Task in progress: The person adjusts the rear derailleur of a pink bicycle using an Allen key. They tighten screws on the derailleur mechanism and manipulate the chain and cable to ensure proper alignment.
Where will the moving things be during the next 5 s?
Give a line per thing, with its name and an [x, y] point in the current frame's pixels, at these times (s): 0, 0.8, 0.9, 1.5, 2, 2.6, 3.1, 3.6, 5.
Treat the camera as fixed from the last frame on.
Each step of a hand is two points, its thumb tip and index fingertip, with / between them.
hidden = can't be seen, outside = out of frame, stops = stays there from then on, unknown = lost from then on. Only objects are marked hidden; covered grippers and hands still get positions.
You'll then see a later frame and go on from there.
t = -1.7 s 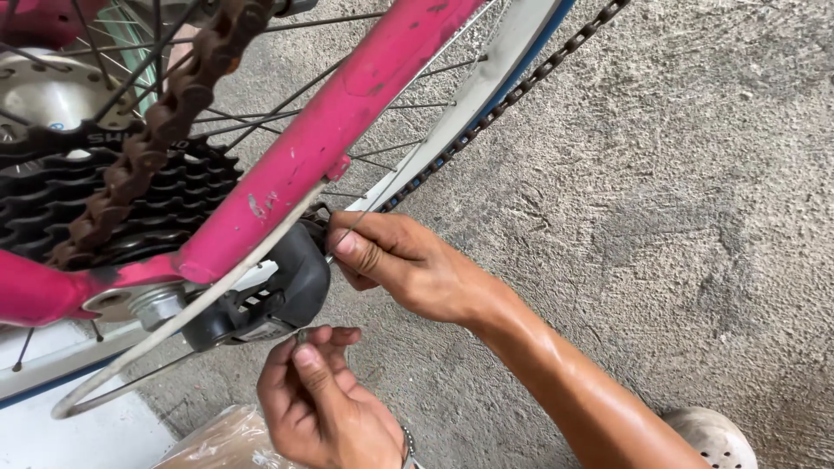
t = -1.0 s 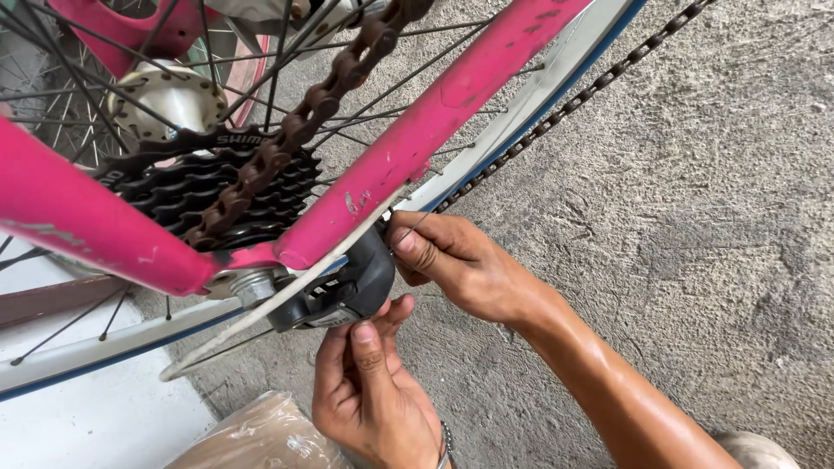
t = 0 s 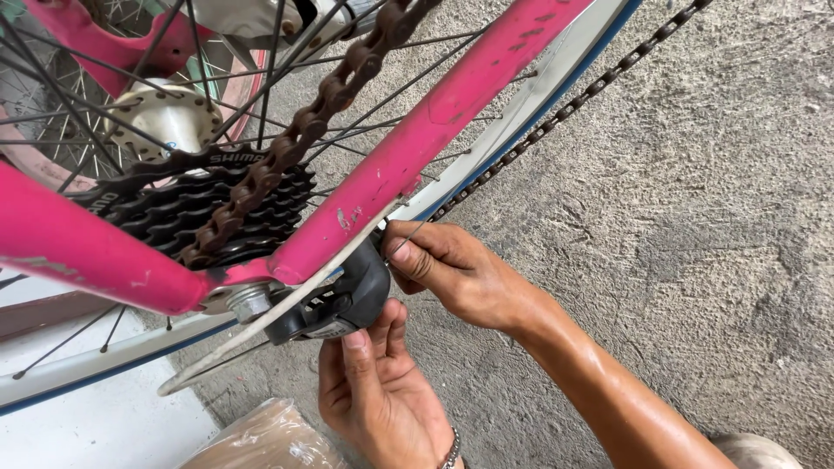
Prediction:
thin silver shift cable: [409, 234] [416, 235] [416, 234] [418, 233] [418, 235] [428, 236] [411, 250] [418, 248] [433, 331]
left hand: [354, 336]/[357, 313] [357, 335]/[352, 311] [360, 333]/[356, 308] [364, 335]/[362, 314] [367, 330]/[362, 307] [380, 324]/[379, 300] [373, 329]/[371, 300] [371, 330]/[353, 283] [424, 314]/[392, 290]
right hand: [390, 249]/[415, 281] [391, 252]/[418, 282] [390, 251]/[418, 282] [392, 250]/[415, 282] [394, 251]/[420, 279] [411, 263]/[400, 277] [412, 263]/[418, 293] [421, 261]/[395, 276] [373, 369]/[380, 334]

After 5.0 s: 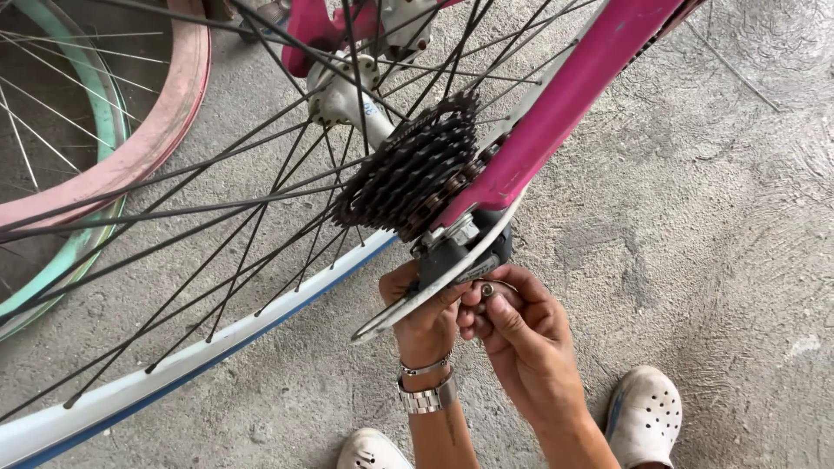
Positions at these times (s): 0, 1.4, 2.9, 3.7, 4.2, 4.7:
left hand: [462, 288]/[421, 278] [464, 290]/[418, 279] [465, 289]/[419, 280] [470, 282]/[434, 302] [467, 286]/[425, 295] [468, 287]/[427, 283]
right hand: [494, 301]/[485, 277] [483, 287]/[471, 276] [479, 284]/[457, 299] [484, 286]/[465, 291] [483, 277]/[461, 291] [473, 289]/[465, 272]

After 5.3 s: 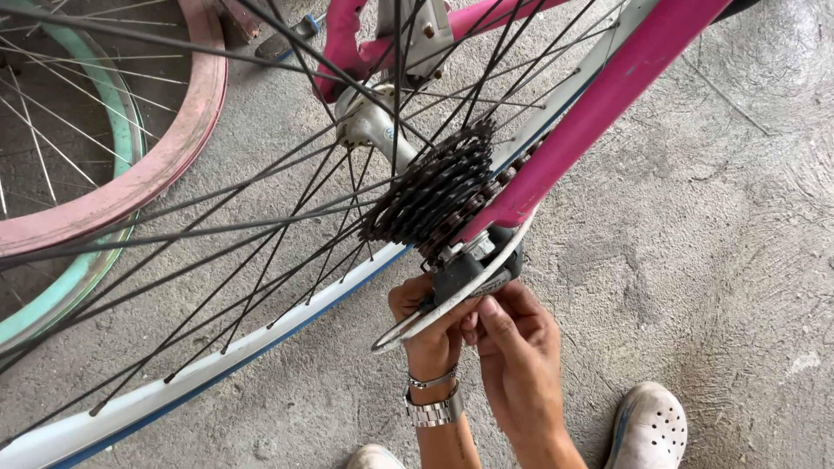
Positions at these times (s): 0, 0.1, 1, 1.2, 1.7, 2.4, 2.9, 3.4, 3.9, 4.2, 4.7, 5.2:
left hand: [475, 300]/[435, 297] [472, 301]/[429, 294] [461, 291]/[433, 273] [459, 290]/[460, 314] [434, 297]/[409, 295] [436, 298]/[445, 309] [448, 303]/[444, 312] [452, 302]/[432, 287] [449, 300]/[429, 280] [458, 295]/[438, 277] [458, 294]/[433, 274] [456, 298]/[448, 281]
right hand: [484, 304]/[477, 288] [483, 303]/[477, 290] [488, 292]/[476, 309] [492, 289]/[479, 313] [482, 302]/[496, 297] [492, 298]/[473, 310] [487, 299]/[477, 318] [486, 299]/[484, 313] [492, 294]/[469, 315] [505, 292]/[481, 309] [500, 280]/[476, 253] [514, 261]/[505, 244]

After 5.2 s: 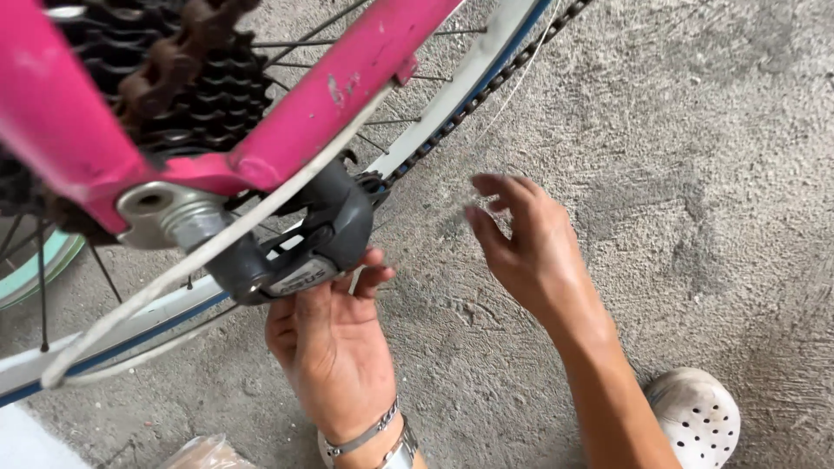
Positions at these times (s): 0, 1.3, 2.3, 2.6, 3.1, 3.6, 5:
thin silver shift cable: [502, 107] [463, 188] [463, 177] [452, 178] [413, 143] [408, 144] [314, 254]
left hand: [319, 280]/[324, 253] [337, 292]/[311, 249] [334, 290]/[362, 266] [339, 291]/[369, 281] [345, 283]/[384, 272] [359, 285]/[377, 278] [335, 288]/[358, 272]
right hand: [461, 218]/[461, 191] [400, 237]/[395, 238] [441, 218]/[423, 248] [444, 208]/[447, 267] [400, 189]/[425, 258] [392, 196]/[422, 257] [269, 360]/[354, 385]

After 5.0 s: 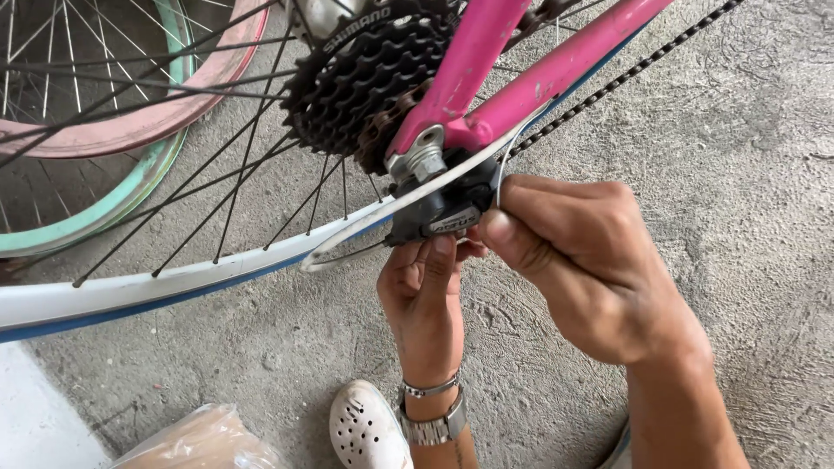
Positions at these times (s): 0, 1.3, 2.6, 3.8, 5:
thin silver shift cable: [499, 189] [456, 181] [432, 192] [406, 197] [430, 199]
silver Allen key: [572, 227] [572, 227] [572, 227] [529, 233] [471, 310]
left hand: [448, 240]/[461, 233] [486, 231]/[488, 271] [450, 236]/[466, 293] [416, 241]/[436, 271] [446, 237]/[452, 300]
right hand: [488, 238]/[506, 280] [654, 21]/[649, 15] [625, 42]/[610, 44] [544, 251]/[550, 254] [483, 287]/[464, 289]

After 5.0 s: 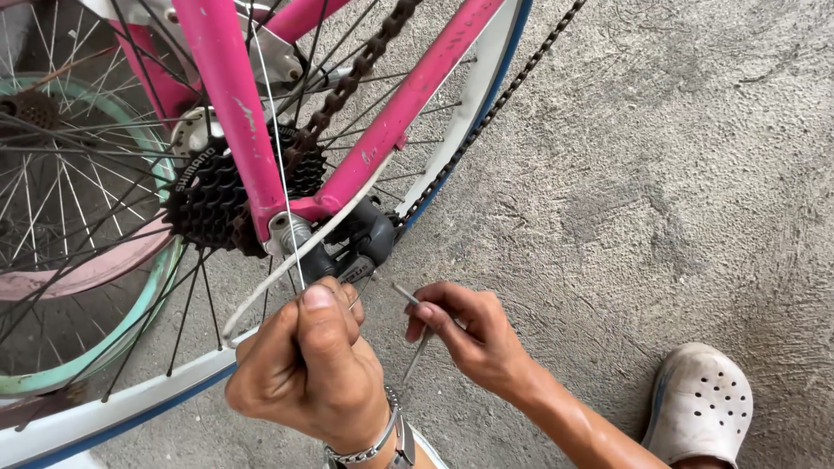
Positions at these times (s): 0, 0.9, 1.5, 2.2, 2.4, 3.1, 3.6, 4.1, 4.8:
thin silver shift cable: [298, 267] [299, 271] [305, 273] [306, 278] [310, 283] [314, 276] [305, 276] [312, 272] [314, 275]
silver Allen key: [424, 332] [406, 345] [428, 348] [425, 350] [401, 298] [435, 309] [433, 310] [446, 294] [407, 296]
left hand: [313, 295]/[349, 340] [311, 300]/[351, 335] [316, 301]/[357, 326] [320, 303]/[358, 334] [320, 307]/[362, 342] [327, 308]/[352, 327] [314, 304]/[360, 344] [320, 300]/[359, 351] [322, 299]/[359, 349]
right hand: [415, 312]/[407, 316] [402, 304]/[389, 314] [403, 298]/[385, 309] [400, 311]/[386, 308] [411, 285]/[418, 325] [435, 248]/[450, 256] [394, 304]/[446, 235] [395, 304]/[428, 329] [394, 309]/[408, 291]

